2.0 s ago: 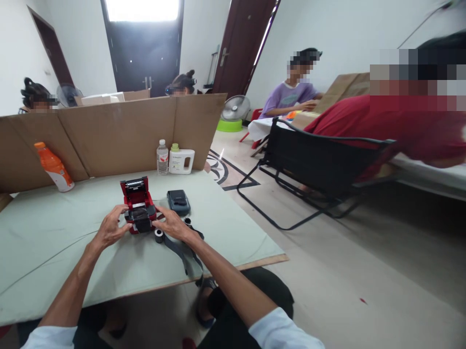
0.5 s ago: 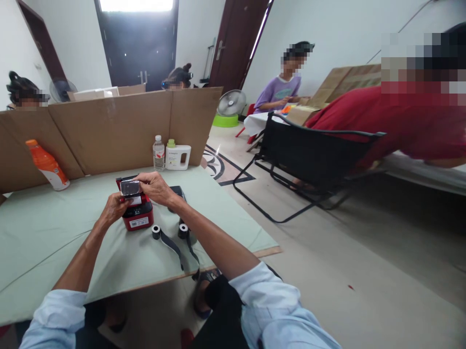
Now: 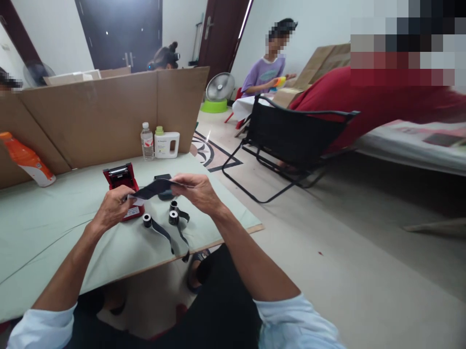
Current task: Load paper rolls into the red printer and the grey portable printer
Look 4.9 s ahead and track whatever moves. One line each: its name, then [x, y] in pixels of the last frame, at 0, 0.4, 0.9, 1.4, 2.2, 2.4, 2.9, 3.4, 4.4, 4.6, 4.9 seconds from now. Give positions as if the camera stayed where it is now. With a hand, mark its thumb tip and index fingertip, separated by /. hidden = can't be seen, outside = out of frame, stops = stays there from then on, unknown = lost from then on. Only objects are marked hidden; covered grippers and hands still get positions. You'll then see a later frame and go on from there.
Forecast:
thick white paper roll with dark tail: [133, 198] [171, 190] [184, 200] [184, 203] [167, 210] [166, 212] stops
small paper roll with dark tail: [147, 220] [147, 220] [147, 220] [147, 219] [147, 217] [147, 217] [144, 221] [144, 223] [139, 219] [130, 205] [127, 196]
white paper roll with dark tail: [173, 217] [173, 217] [173, 217] [173, 212] [157, 217] stops
thin black-cored paper roll: [173, 206] [173, 206] [174, 204] [175, 203] [159, 209] stops
left hand: [135, 198]/[139, 198] [170, 191]/[176, 192] [185, 203]/[188, 199] [173, 221]/[178, 195] [153, 220]/[167, 205] [147, 216]/[158, 203] [146, 224]/[151, 215] [143, 224]/[151, 218] [133, 219]/[134, 213] [122, 209]/[126, 202] [117, 198]/[123, 191]
right hand: [169, 187]/[169, 188] [207, 198]/[208, 201] [218, 222]/[214, 224] [193, 206]/[190, 194] [164, 216]/[161, 210] [169, 217]/[169, 205] [171, 230]/[168, 218] [170, 230]/[168, 222] [149, 219]/[140, 212] [142, 211]/[131, 209] [136, 201]/[126, 199]

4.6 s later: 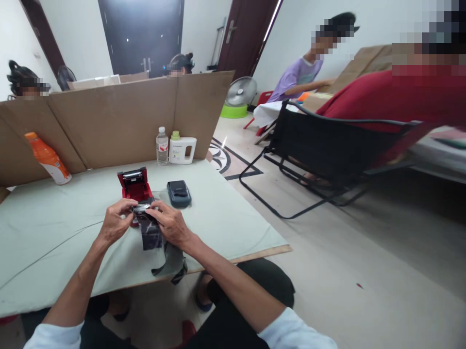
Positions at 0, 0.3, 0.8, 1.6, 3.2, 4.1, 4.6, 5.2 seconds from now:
red printer with black lid: [136, 190] [136, 190] [136, 190] [136, 204] [138, 204] [83, 222] stops
small paper roll with dark tail: [142, 209] [138, 199] [137, 203] [136, 206] hidden hidden hidden hidden
left hand: [135, 213]/[139, 206] [129, 200]/[135, 194] [128, 199]/[133, 196] [124, 203]/[125, 191] [133, 220]/[126, 197] [78, 238]/[65, 215] [123, 228]/[131, 214] [177, 204]/[176, 190]
right hand: [154, 216]/[143, 214] [148, 205]/[138, 202] [146, 210]/[137, 206] [142, 217]/[137, 214] unknown

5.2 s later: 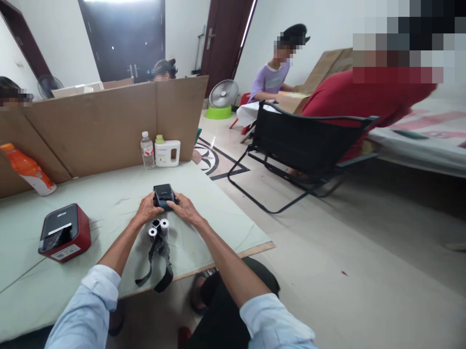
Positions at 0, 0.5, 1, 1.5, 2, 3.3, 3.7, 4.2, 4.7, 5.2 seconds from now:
grey portable printer: [164, 196] [135, 205] [131, 215] stops
left hand: [163, 210]/[162, 196] [135, 221]/[132, 204] [127, 230]/[121, 211] [129, 229]/[123, 209] [131, 234]/[123, 212] [126, 234]/[120, 215] [130, 229]/[124, 209] [130, 227]/[121, 204] stops
right hand: [168, 202]/[168, 197] [143, 210]/[143, 210] [141, 220]/[137, 214] [144, 221]/[140, 221] [146, 223]/[143, 221] [156, 207]/[157, 215] [152, 212]/[149, 214] [150, 210]/[149, 217] [147, 214]/[147, 216] [144, 226]/[144, 220]

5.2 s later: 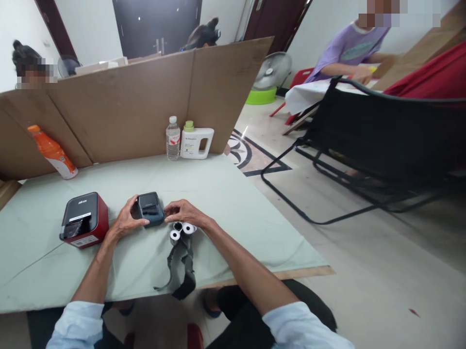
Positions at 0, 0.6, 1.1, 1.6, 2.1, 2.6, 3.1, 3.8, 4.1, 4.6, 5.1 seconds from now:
left hand: [148, 221]/[139, 194] [148, 220]/[143, 201] [146, 219]/[143, 208] [141, 216]/[143, 210] [139, 206]/[139, 206] [138, 207]/[140, 195] [139, 208]/[142, 196] [138, 208]/[141, 194] [139, 205]/[140, 191] [141, 192]/[139, 190] [141, 191]/[140, 192]
right hand: [164, 222]/[164, 215] [162, 223]/[161, 216] [161, 224]/[158, 212] [161, 224]/[156, 208] [161, 223]/[156, 206] [161, 223]/[157, 209] stops

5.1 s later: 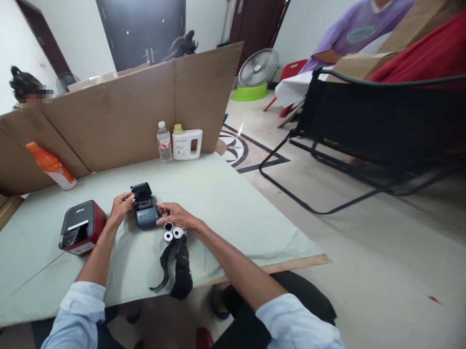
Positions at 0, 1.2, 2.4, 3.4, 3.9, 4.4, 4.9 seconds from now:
paper roll with short grey tail: [143, 204] [142, 198] [177, 196] [195, 211] stops
left hand: [136, 196]/[136, 197] [137, 194]/[138, 196] [170, 203]/[171, 204] [170, 230]/[170, 217] [168, 236]/[169, 218] [168, 230]/[175, 217] [164, 236]/[177, 229]
right hand: [156, 224]/[154, 214] [158, 205]/[154, 199] [180, 189]/[178, 191] [188, 207]/[189, 208] [186, 209]/[188, 210] [187, 212]/[191, 214] [188, 213]/[192, 215]

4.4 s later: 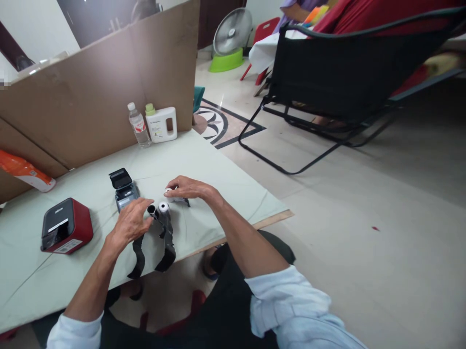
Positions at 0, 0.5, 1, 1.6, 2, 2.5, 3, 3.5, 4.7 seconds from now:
white paper roll with dark tail: [144, 221] [141, 223] [137, 224] [135, 226] stops
thin black-cored paper roll: [151, 210] [151, 217] [153, 219] [153, 219] [153, 218] [138, 210] [132, 202] [125, 194] [127, 197]
left hand: [148, 217]/[154, 203] [145, 223]/[157, 214] [133, 229]/[145, 218] [133, 228]/[143, 223] [146, 223]/[155, 214] [137, 215]/[143, 209] [127, 205]/[129, 195] [117, 198]/[123, 190] [120, 200]/[126, 195]
right hand: [164, 196]/[169, 197] [164, 198]/[170, 198] [163, 198]/[169, 199] [162, 198]/[169, 199] [163, 198]/[169, 200] [160, 192]/[156, 187] [144, 202]/[130, 202] [132, 196]/[125, 198] [135, 203]/[126, 204]

